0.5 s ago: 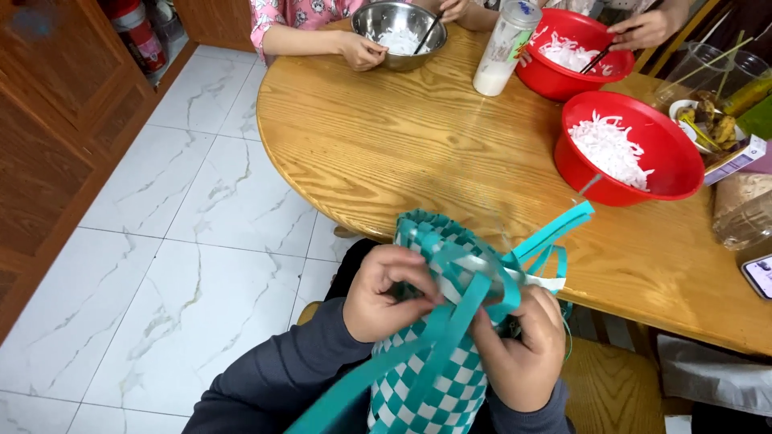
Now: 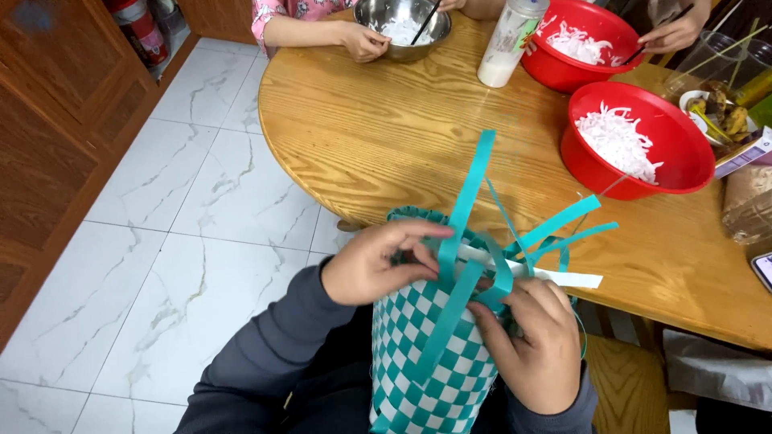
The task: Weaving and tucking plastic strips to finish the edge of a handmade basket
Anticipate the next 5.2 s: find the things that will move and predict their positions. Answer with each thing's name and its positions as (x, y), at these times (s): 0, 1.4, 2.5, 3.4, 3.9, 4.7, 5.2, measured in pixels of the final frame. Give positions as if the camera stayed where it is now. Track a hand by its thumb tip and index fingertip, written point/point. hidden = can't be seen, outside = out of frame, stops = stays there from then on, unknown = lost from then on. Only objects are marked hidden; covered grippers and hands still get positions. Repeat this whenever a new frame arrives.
teal and white woven plastic basket: (437, 332) (434, 328) (440, 327) (442, 318) (442, 312) (461, 307) (457, 309)
left hand: (435, 275)/(449, 231) (424, 274)/(405, 274) (406, 258)/(400, 259) (391, 238)/(399, 244) (394, 240)/(390, 247) (451, 262)/(462, 253) (454, 280)/(462, 268)
right hand: (474, 305)/(484, 290) (470, 299)/(489, 304) (682, 376)/(714, 360) (515, 308)/(521, 311) (457, 299)/(462, 278) (499, 288)/(507, 278) (487, 285)/(496, 271)

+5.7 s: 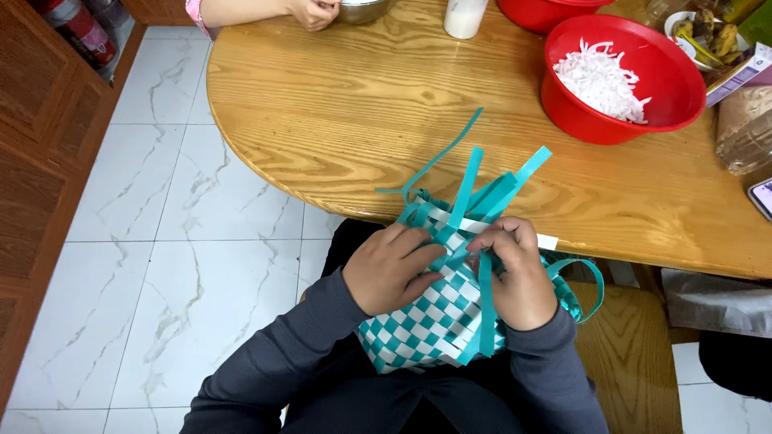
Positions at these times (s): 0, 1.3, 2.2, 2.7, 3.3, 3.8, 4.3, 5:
teal and white woven plastic basket: (444, 289) (420, 281) (426, 280) (425, 278) (428, 281) (423, 282) (416, 282) (424, 284)
left hand: (442, 272)/(446, 252) (381, 278)/(364, 251) (385, 275)/(373, 247) (384, 273)/(372, 247) (388, 276)/(377, 249) (397, 280)/(386, 254) (395, 282)/(384, 256) (399, 284)/(391, 255)
right hand: (473, 255)/(473, 246) (461, 282)/(467, 265) (456, 259)/(458, 257) (456, 261)/(456, 252) (461, 266)/(451, 245) (423, 258)/(403, 224) (420, 239)/(394, 238) (433, 256)/(411, 235)

